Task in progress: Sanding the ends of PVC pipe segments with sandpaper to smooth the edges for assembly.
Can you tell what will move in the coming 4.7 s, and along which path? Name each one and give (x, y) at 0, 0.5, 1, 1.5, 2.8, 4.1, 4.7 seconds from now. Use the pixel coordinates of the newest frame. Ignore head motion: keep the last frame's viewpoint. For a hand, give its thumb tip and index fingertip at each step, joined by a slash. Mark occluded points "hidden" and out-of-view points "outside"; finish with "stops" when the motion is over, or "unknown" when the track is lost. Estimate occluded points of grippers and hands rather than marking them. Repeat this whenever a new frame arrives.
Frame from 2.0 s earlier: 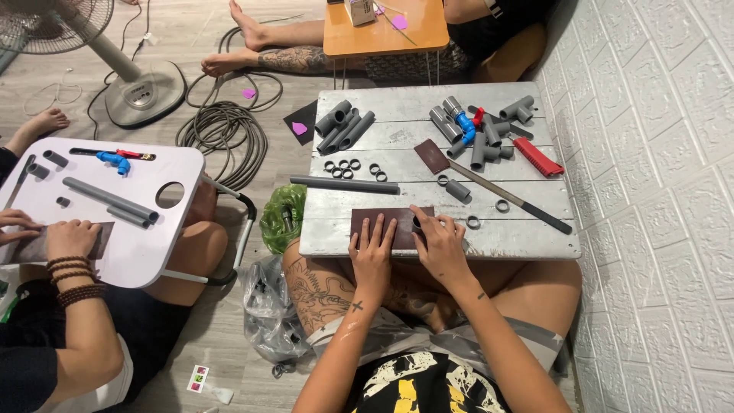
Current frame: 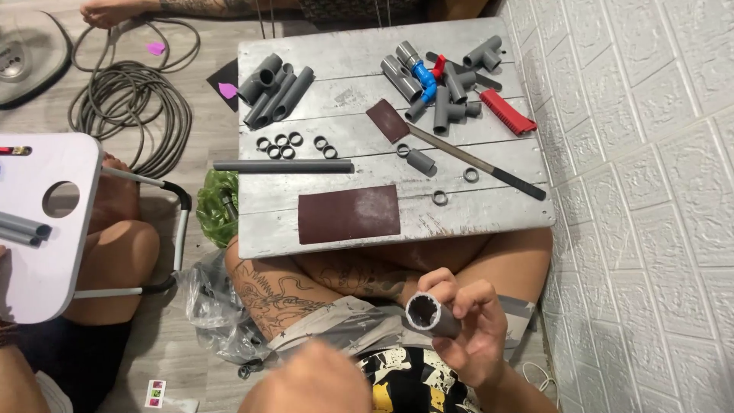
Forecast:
short gray PVC pipe segment: (434, 317) (415, 285) (400, 248) (339, 135) (353, 100) (345, 91) (352, 94)
left hand: (337, 376)/(343, 405) (382, 290)/(394, 264) (383, 248)/(375, 221) (357, 138)/(355, 121) (361, 104)/(361, 75) (355, 95)/(354, 72) (360, 100)/(360, 75)
right hand: (434, 342)/(459, 318) (423, 312)/(436, 288) (405, 266)/(413, 244) (382, 132)/(386, 115) (377, 95)/(364, 94) (391, 90)/(375, 88) (385, 88)/(368, 86)

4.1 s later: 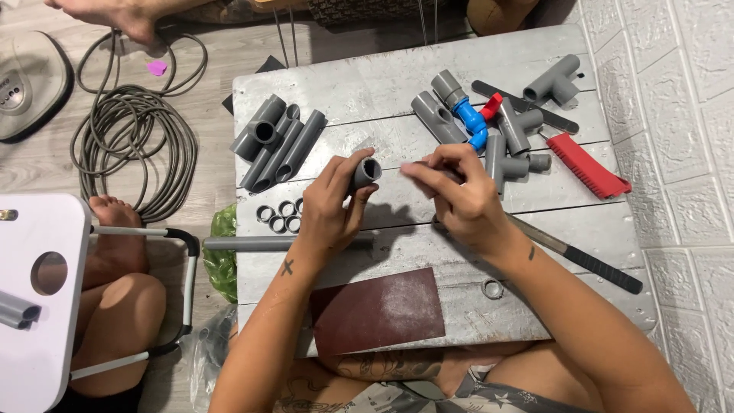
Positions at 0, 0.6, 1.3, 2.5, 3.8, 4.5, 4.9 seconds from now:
short gray PVC pipe segment: (362, 176) (371, 181) (371, 185) (363, 190) (360, 188) (355, 191) (364, 192)
small maroon sanding pad: (438, 179) (428, 181) (417, 190) (393, 181) (388, 181) (389, 181) (417, 174)
left hand: (376, 181)/(374, 147) (383, 188)/(383, 154) (387, 193)/(389, 162) (385, 187)/(375, 152) (387, 194)/(372, 205) (382, 194)/(373, 197) (375, 197)/(377, 182)
right hand: (428, 168)/(405, 169) (420, 169)/(394, 170) (417, 180)/(391, 171) (412, 189)/(383, 174) (416, 197)/(380, 178) (422, 193)/(383, 178) (436, 179)/(397, 180)

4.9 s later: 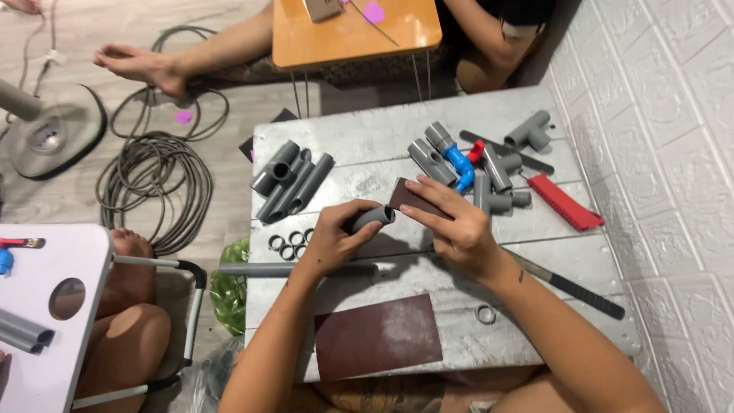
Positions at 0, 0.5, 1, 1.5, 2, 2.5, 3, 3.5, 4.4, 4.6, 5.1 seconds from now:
short gray PVC pipe segment: (370, 219) (366, 216) (373, 218) (373, 213) (372, 217) (368, 221) (377, 236) (375, 230) (371, 230) (374, 234) (375, 236)
small maroon sanding pad: (417, 201) (411, 205) (418, 210) (417, 206) (391, 204) (389, 210) (387, 218) (394, 213) (393, 222) (395, 223) (388, 222)
left hand: (380, 224)/(382, 210) (378, 223)/(378, 209) (385, 226)/(384, 204) (386, 219)/(384, 196) (396, 221)/(389, 208) (387, 219)/(391, 220) (392, 229)/(387, 241) (393, 225)/(388, 244) (392, 234)/(387, 251) (396, 239)/(388, 250) (388, 235)/(388, 245)
right hand: (434, 208)/(400, 207) (411, 220)/(394, 209) (421, 221)/(397, 215) (414, 212)/(396, 205) (419, 222)/(386, 201) (412, 227)/(389, 203) (412, 230)/(385, 209) (412, 227)/(389, 205) (418, 239)/(391, 218) (417, 242)/(392, 219) (419, 252)/(393, 217)

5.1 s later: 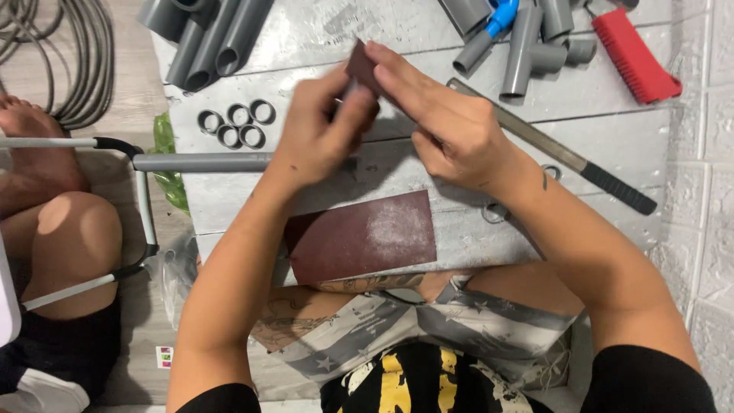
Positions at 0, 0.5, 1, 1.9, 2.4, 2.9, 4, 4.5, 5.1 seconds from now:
short gray PVC pipe segment: (351, 99) (367, 110) (376, 106) (359, 103) (341, 77) (340, 81) (351, 87) (354, 94) (373, 97)
small maroon sanding pad: (372, 73) (363, 60) (375, 61) (370, 69) (377, 66) (376, 69) (411, 58) (400, 78) (419, 81)
left hand: (372, 97)/(372, 113) (380, 100)/(377, 88) (390, 98)/(382, 87) (373, 99)/(374, 108) (373, 91)/(376, 90) (368, 87)/(380, 88) (368, 88)/(376, 73) (380, 103)/(384, 70) (393, 111)/(384, 77)
right hand: (418, 119)/(378, 66) (417, 113)/(370, 63) (417, 110)/(378, 55) (413, 102)/(372, 64) (418, 104)/(380, 59) (414, 109)/(382, 60) (432, 104)/(412, 31) (416, 133)/(388, 74) (425, 100)/(406, 58)

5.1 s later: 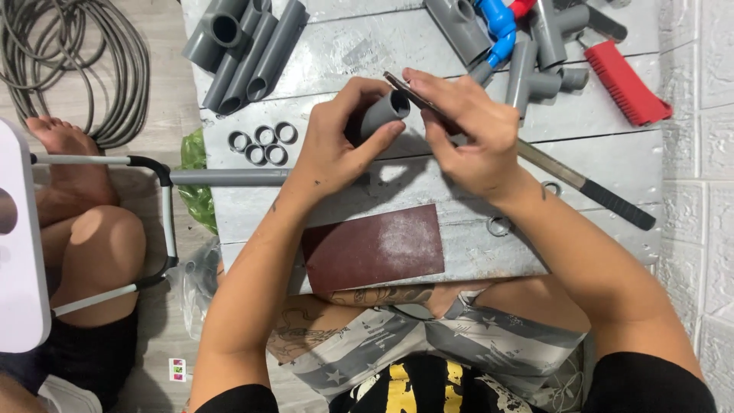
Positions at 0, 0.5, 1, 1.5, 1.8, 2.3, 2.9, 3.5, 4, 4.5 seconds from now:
short gray PVC pipe segment: (382, 116) (346, 95) (360, 99) (371, 109) (372, 117) (364, 109) (365, 125) (360, 102) (360, 122) (367, 130)
small maroon sanding pad: (422, 102) (401, 114) (413, 135) (422, 153) (423, 155) (423, 138) (391, 117) (390, 135) (394, 111) (391, 110)
left hand: (400, 128)/(391, 98) (368, 106)/(347, 76) (377, 103)/(358, 82) (382, 105)/(377, 94) (380, 103)/(381, 99) (378, 115)/(365, 94) (392, 123)/(365, 100) (387, 108)/(359, 88) (395, 126)/(385, 118) (400, 130)/(386, 140)
right hand: (428, 118)/(411, 82) (415, 136)/(395, 98) (422, 153)/(404, 145) (435, 176)/(418, 162) (435, 176)/(421, 163) (442, 157)/(420, 142) (409, 149)/(381, 104) (420, 162)/(385, 122) (410, 157)/(382, 104) (415, 152)/(380, 99)

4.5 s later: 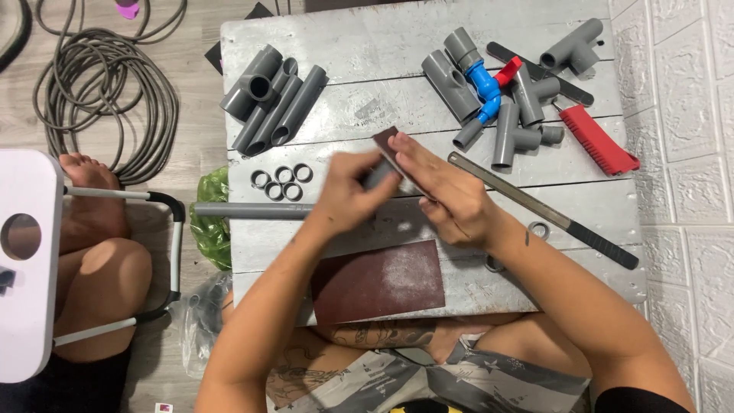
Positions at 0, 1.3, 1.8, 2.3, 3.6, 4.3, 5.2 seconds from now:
short gray PVC pipe segment: (380, 174) (387, 195) (385, 186) (394, 189) (394, 179) (395, 178) (410, 185)
small maroon sanding pad: (401, 158) (402, 160) (409, 161) (408, 159) (418, 151) stops
left hand: (407, 175)/(395, 183) (406, 171)/(409, 200) (388, 162)/(399, 183) (394, 158)/(407, 184) (396, 166)/(413, 174) (397, 161)/(412, 171) (412, 160)/(413, 182)
right hand: (420, 192)/(393, 150) (435, 185)/(396, 153) (444, 183)/(402, 152) (445, 182)/(403, 149) (446, 179)/(411, 144) (446, 173)/(406, 141) (448, 175)/(406, 138)

